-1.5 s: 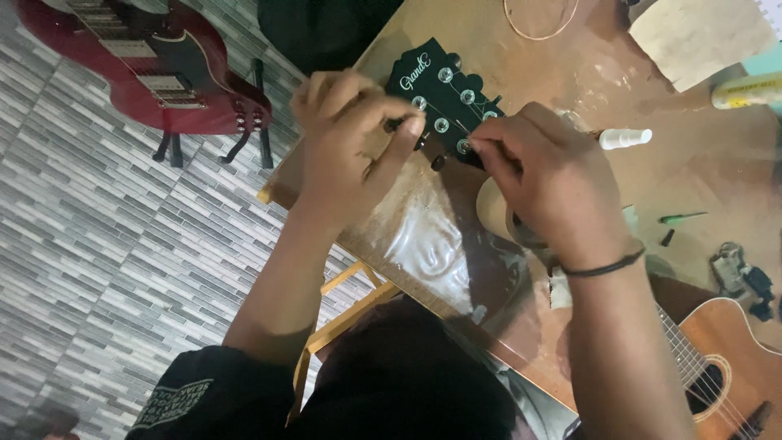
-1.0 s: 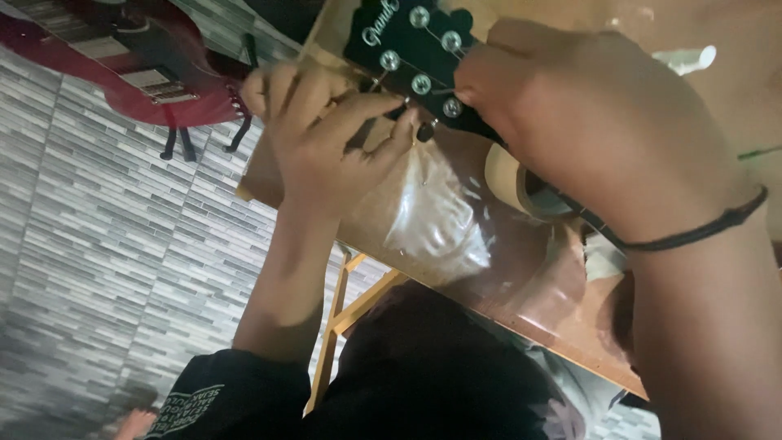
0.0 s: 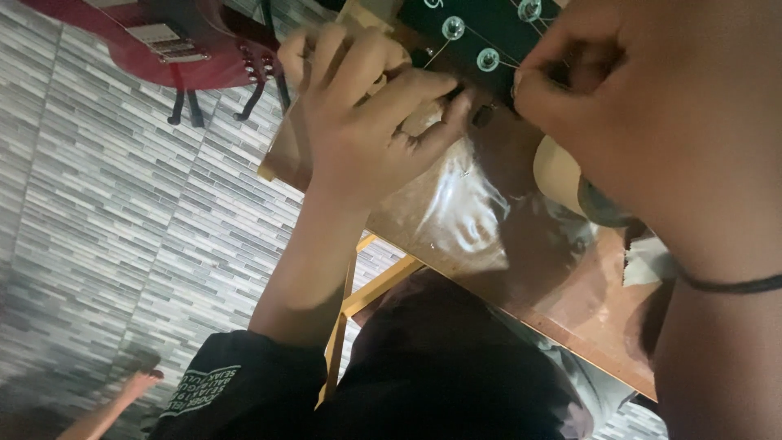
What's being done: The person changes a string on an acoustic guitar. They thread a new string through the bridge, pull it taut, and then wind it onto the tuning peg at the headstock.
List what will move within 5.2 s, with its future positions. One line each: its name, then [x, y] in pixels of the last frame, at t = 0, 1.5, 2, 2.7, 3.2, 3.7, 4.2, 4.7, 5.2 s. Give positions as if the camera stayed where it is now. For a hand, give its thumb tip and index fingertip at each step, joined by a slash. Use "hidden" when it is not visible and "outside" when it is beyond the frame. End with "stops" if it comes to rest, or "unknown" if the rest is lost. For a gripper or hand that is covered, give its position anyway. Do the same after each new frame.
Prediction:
thin metal guitar string: [510, 65] [501, 65] [500, 59] [506, 58] [498, 62] [501, 66] [499, 63] [506, 63] [485, 95]
left hand: [470, 79]/[444, 90] [465, 78]/[473, 44] [452, 68]/[467, 43] [450, 76]/[456, 70] [472, 81]/[461, 48] [435, 68]/[463, 59] [436, 70]/[466, 57] [459, 75]/[464, 55] [454, 94]/[463, 94]
right hand: [537, 50]/[554, 102] [525, 72]/[535, 108] [525, 73]/[532, 82] [526, 63]/[535, 79] [562, 69]/[545, 142] [548, 110]/[520, 75] [546, 80]/[519, 68] [545, 87]/[534, 67] [518, 103]/[501, 78]

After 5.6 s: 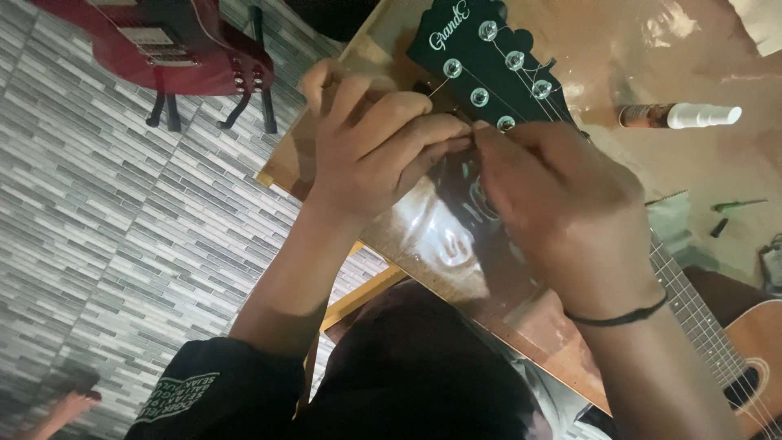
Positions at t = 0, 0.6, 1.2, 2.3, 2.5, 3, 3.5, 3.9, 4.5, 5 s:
thin metal guitar string: [472, 126] [468, 137] [470, 149] [466, 152] [464, 149] [464, 150] [463, 152] [455, 156] [471, 129] [492, 100]
left hand: [463, 140]/[454, 122] [464, 136]/[442, 130] [464, 175]/[454, 147] [460, 150]/[441, 155] [458, 144]/[437, 145] [461, 149]/[442, 153] [460, 147]/[440, 144] [444, 138]/[437, 148] [451, 139]/[449, 122] [461, 115]/[458, 86]
right hand: [499, 133]/[486, 142] [494, 151]/[481, 140] [482, 163]/[481, 155] [480, 162]/[481, 162] [477, 159]/[476, 156] [489, 150]/[480, 151] [484, 158]/[479, 156] [482, 162]/[473, 157] [501, 145]/[495, 131] [553, 117]/[541, 122]

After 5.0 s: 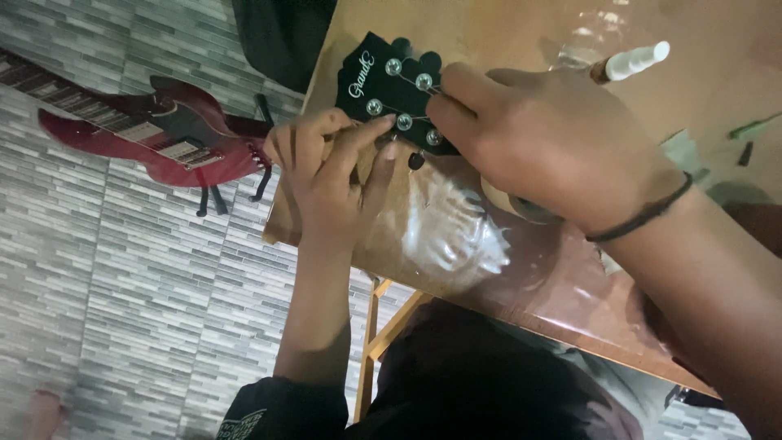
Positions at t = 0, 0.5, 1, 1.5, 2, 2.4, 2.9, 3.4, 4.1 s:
thin metal guitar string: [420, 119] [411, 116] [419, 118] [406, 114] [407, 115] [408, 113] [402, 118] [430, 124] [445, 131]
left hand: [391, 142]/[389, 117] [390, 144]/[392, 116] [396, 141]/[393, 116] [401, 143]/[386, 119] [400, 147]/[392, 122] [398, 142]/[391, 121] [377, 138]/[376, 121] [382, 131]/[383, 129] [388, 133]/[384, 142]
right hand: [485, 112]/[473, 121] [456, 123]/[435, 114] [481, 111]/[463, 122] [466, 115]/[463, 129] [454, 122]/[447, 113] [467, 108]/[465, 135] [425, 113]/[440, 129] [476, 150]/[456, 121] [468, 137]/[466, 132]

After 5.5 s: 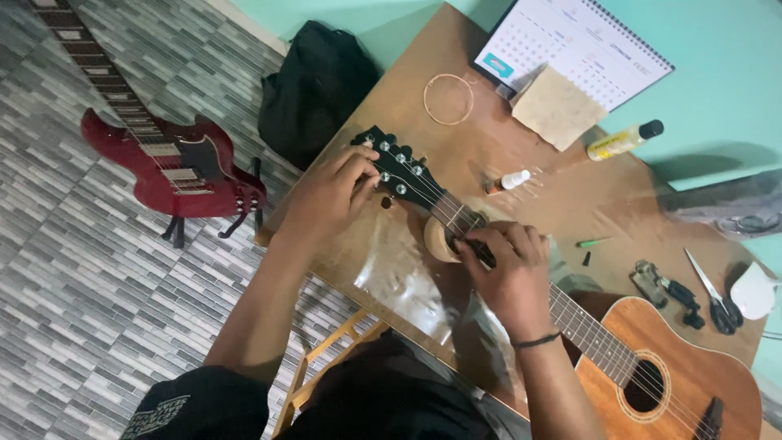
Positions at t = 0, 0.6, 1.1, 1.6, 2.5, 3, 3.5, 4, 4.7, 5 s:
thin metal guitar string: [428, 203] [432, 202] [397, 177] [480, 245] [705, 434] [646, 391] [506, 276] [433, 207] [396, 177] [396, 176]
left hand: [376, 180]/[370, 177] [381, 184]/[375, 179] [375, 179]/[370, 177] [462, 235]/[463, 218] [677, 438]/[697, 427] [644, 410]/[646, 404] [483, 284]/[479, 273] [376, 187]/[370, 176] [379, 180]/[375, 176] [380, 182]/[377, 177]
right hand: [460, 243]/[470, 235] [455, 241]/[459, 225] [402, 201]/[403, 181] [502, 270]/[517, 252] outside [677, 427]/[691, 424] [607, 366]/[609, 363] [481, 247]/[484, 237] [405, 195]/[403, 177] [405, 195]/[402, 182]

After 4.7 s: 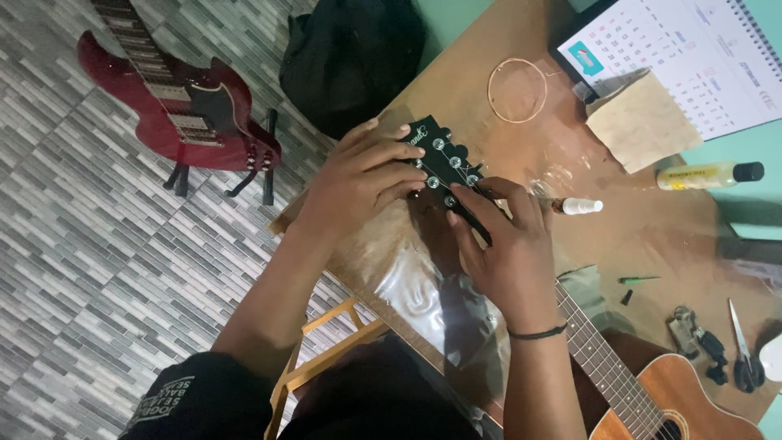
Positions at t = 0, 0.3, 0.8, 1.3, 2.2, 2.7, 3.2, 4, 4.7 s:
thin metal guitar string: [446, 187] [446, 186] [444, 185] [444, 186] [469, 209] [469, 207] [471, 210] [473, 210] [477, 212]
left hand: [424, 186]/[420, 179] [426, 189]/[421, 182] [434, 190]/[431, 183] [436, 189]/[440, 178] [431, 179]/[429, 178] stops
right hand: [453, 212]/[455, 190] [453, 212]/[453, 195] [446, 213]/[449, 194] [445, 212]/[447, 192] [407, 237]/[396, 238] [421, 198]/[409, 216] [414, 201]/[409, 220] [409, 197]/[408, 210] [418, 204]/[399, 213]

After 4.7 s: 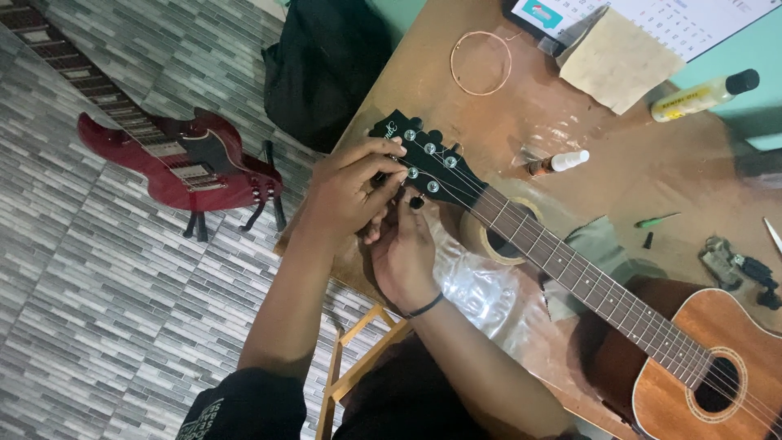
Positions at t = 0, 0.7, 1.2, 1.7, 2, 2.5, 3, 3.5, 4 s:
right hand: [404, 197]/[388, 209] [389, 194]/[391, 201] [428, 246]/[431, 234] [490, 216]/[495, 218] [491, 212]/[496, 211] [420, 251]/[422, 243] [407, 204]/[394, 214] [396, 191]/[391, 208] [413, 234]/[418, 231]

